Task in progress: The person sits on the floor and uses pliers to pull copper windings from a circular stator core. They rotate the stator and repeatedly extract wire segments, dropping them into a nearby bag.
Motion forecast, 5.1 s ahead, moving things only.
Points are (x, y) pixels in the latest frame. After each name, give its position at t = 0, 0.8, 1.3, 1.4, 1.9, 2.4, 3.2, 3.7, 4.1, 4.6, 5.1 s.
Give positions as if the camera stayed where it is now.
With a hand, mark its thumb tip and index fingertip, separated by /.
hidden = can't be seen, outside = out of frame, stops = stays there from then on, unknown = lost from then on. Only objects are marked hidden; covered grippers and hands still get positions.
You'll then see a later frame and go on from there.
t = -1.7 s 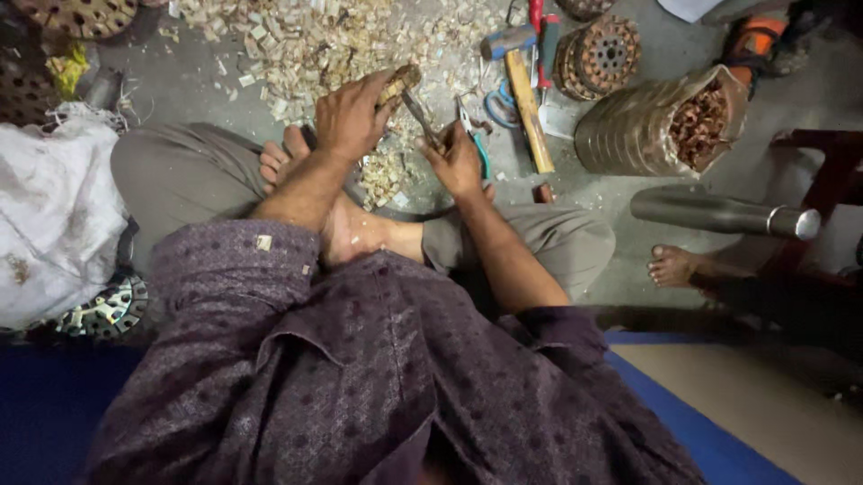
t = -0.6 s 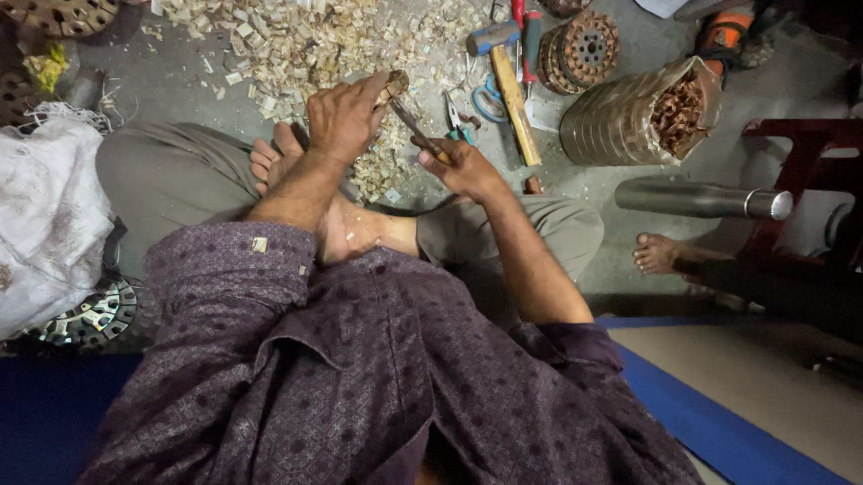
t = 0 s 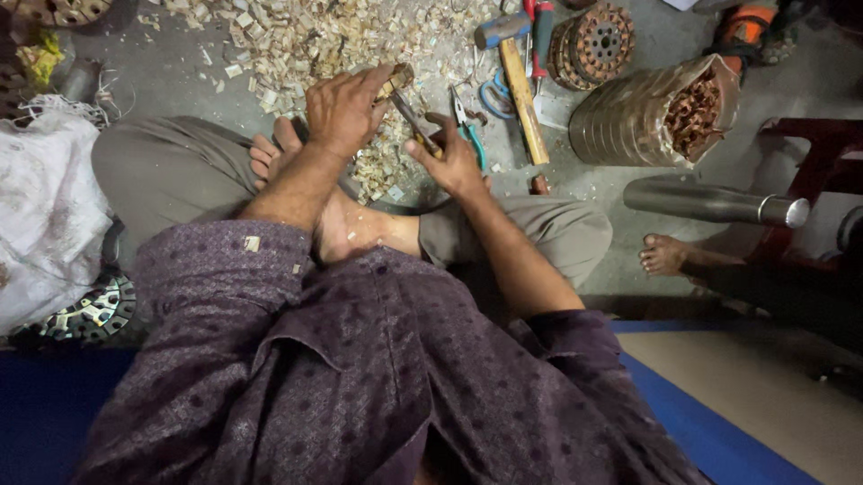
right hand: (408, 147)/(429, 130) (430, 146)/(436, 132) (430, 142)/(451, 144) (425, 148)/(441, 156) (424, 155)/(421, 141) (419, 142)/(427, 131) (424, 152)/(434, 136) (421, 144)/(431, 151) (413, 161)/(414, 149) (408, 142)/(422, 131) (397, 136)/(413, 134)

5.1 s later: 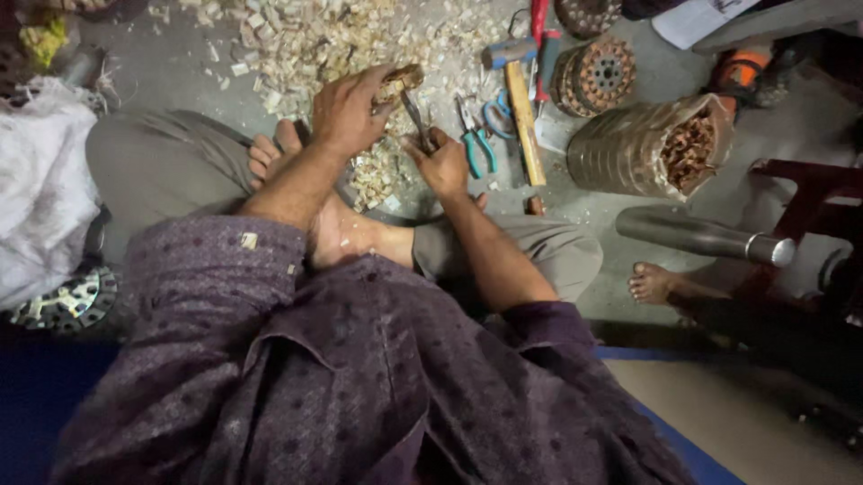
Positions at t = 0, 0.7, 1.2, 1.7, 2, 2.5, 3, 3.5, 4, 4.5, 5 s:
yellow-handled pliers: (421, 129) (423, 131) (415, 145) (416, 130) (419, 129) (432, 135) (430, 140) (431, 151) (426, 139) (423, 132) (448, 136)
left hand: (390, 105)/(390, 63) (379, 105)/(385, 64) (382, 109)/(385, 66) (382, 114)/(390, 68) (386, 111)/(393, 67) (386, 108)/(397, 70) (385, 112)/(397, 74) (387, 109)/(395, 72) (390, 114)/(397, 76) (388, 114)/(399, 74) (395, 116)/(395, 82)
right hand: (401, 141)/(416, 139) (419, 148)/(432, 154) (412, 161)/(413, 144) (404, 142)/(429, 137) (395, 144)/(419, 146) (427, 156)/(438, 148) (421, 153)/(437, 162) (424, 171)/(421, 153) (417, 153)/(426, 144) (405, 151)/(423, 149) (446, 163)/(445, 141)

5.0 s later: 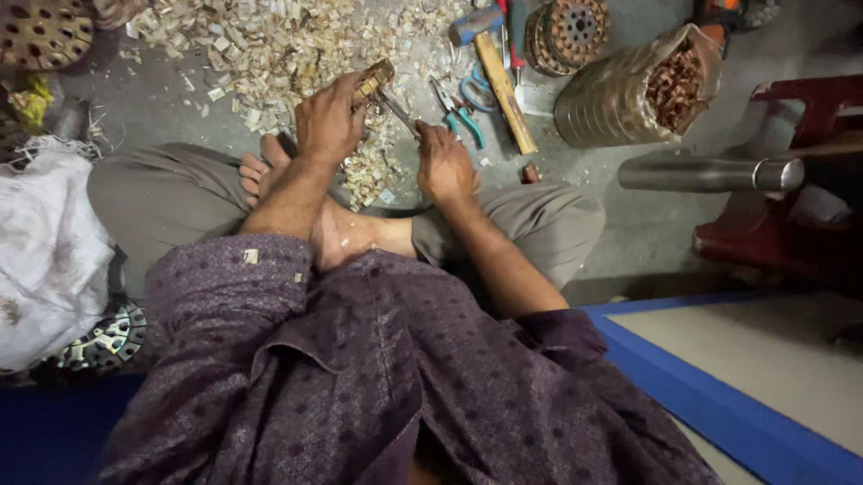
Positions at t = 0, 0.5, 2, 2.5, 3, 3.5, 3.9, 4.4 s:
round stator core with copper windings: (368, 85) (348, 81) (321, 82) (330, 87) (344, 94) (349, 101) (332, 88) (337, 94)
yellow-handled pliers: (407, 120) (418, 156) (323, 160) stops
teal-handled needle-nose pliers: (456, 115) (456, 115) (395, 152) (391, 159) (386, 173) (387, 189) (387, 178) (416, 169)
left hand: (363, 110)/(356, 76) (349, 83)/(329, 60) (325, 89)/(315, 79) (330, 99)/(325, 83) (339, 104)/(325, 85) (340, 107)/(341, 85) (332, 97)/(321, 77) (339, 101)/(322, 75)
right hand: (424, 149)/(419, 127) (414, 156)/(424, 157) (389, 163)/(397, 176) (386, 160)/(401, 188) (393, 158)/(399, 197) (403, 171)/(403, 218) (387, 184)/(380, 204) (405, 181)/(416, 191)

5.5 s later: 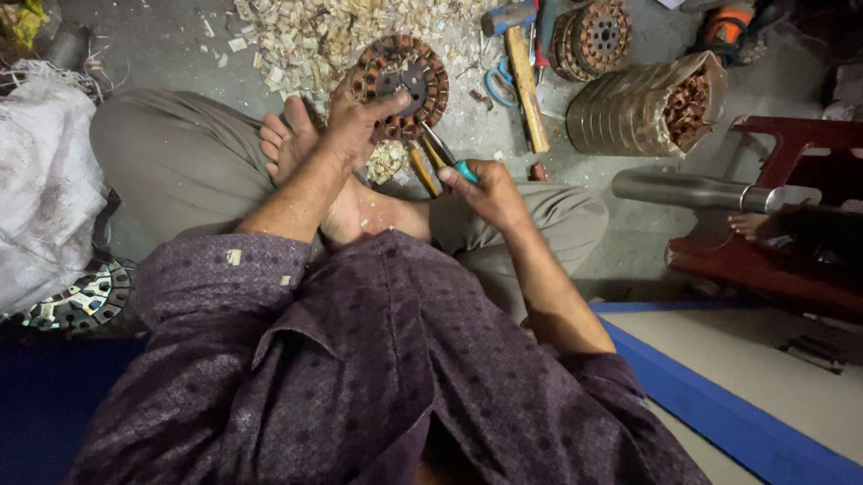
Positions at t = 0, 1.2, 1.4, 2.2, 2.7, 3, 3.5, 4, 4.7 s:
round stator core with copper windings: (399, 88) (387, 72) (387, 72) (403, 88) (409, 98) (413, 101) (404, 84) (395, 80) (407, 89)
teal-handled needle-nose pliers: (453, 162) (429, 178) (457, 166) (453, 165) (443, 177) (439, 185) (418, 174) (449, 170) (438, 166)
left hand: (404, 99)/(390, 63) (392, 81)/(375, 54) (390, 86)/(358, 52) (409, 104)/(392, 59) (413, 114)/(400, 65) (415, 116)/(408, 72) (400, 97)/(402, 69) (399, 91)/(390, 62) (412, 103)/(402, 71)
right hand: (443, 171)/(459, 188) (430, 189)/(428, 204) (447, 182)/(457, 193) (446, 173)/(458, 193) (444, 176)/(455, 206) (448, 175)/(448, 212) (428, 174)/(423, 202) (443, 183)/(446, 193) (440, 168)/(440, 200)

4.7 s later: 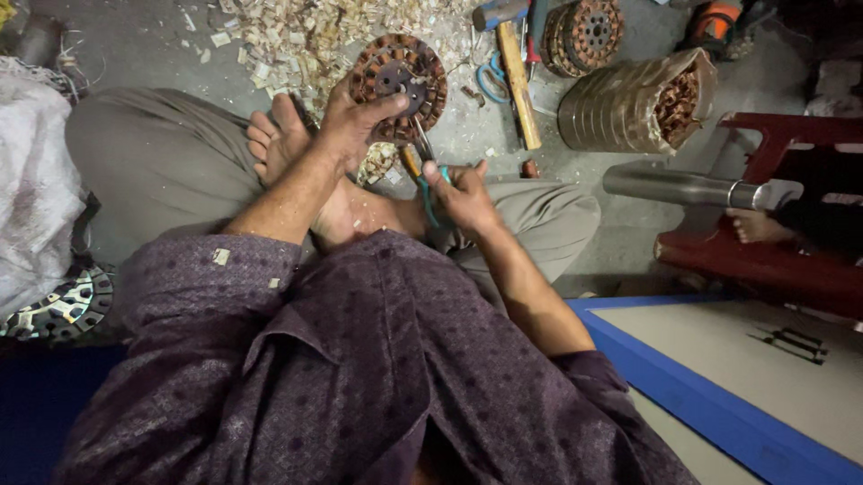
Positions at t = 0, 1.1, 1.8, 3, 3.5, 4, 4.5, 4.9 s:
round stator core with copper windings: (398, 88) (383, 76) (398, 92) (380, 73) (393, 81) (396, 88) (406, 82) (403, 69)
left hand: (403, 103)/(392, 69) (389, 90)/(373, 56) (399, 108)/(381, 64) (387, 88)/(377, 63) (394, 99)/(377, 62) (402, 109)/(390, 77) (369, 83)/(406, 69) (392, 102)/(389, 72)
right hand: (432, 167)/(432, 199) (436, 190)/(430, 199) (436, 177)/(453, 200) (419, 195)/(417, 210) (429, 171)/(440, 186) (428, 170)/(435, 198) (456, 158)/(443, 199) (419, 183)/(413, 206)

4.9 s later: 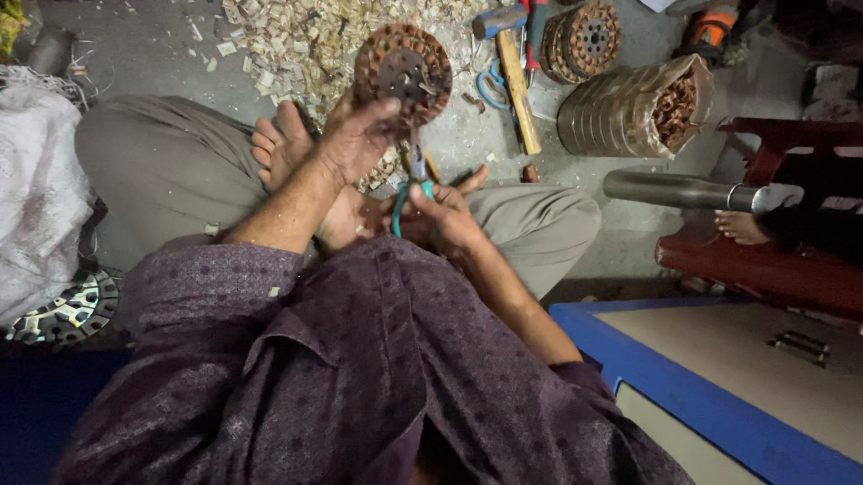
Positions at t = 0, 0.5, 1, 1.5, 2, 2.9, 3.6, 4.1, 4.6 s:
round stator core with copper windings: (403, 75) (388, 82) (392, 85) (401, 93) (408, 94) (390, 76) (402, 84) (409, 84) (389, 78)
teal-handled needle-nose pliers: (415, 179) (442, 171) (449, 173) (432, 179) (428, 187) (437, 174) (433, 175) (429, 178) (439, 185)
left hand: (393, 108)/(390, 78) (388, 90)/(381, 72) (385, 87)/(382, 77) (397, 99)/(391, 89) (391, 100)/(401, 83) (392, 103)/(373, 70) (400, 109)/(392, 78) (396, 106)/(399, 76) (379, 87)/(382, 68)
right hand: (419, 188)/(413, 210) (435, 189)/(439, 200) (442, 188)/(446, 199) (434, 181)/(432, 208) (450, 179)/(438, 221) (436, 190)/(428, 199) (440, 172)/(433, 199) (450, 168)/(439, 210) (433, 200)/(437, 210)

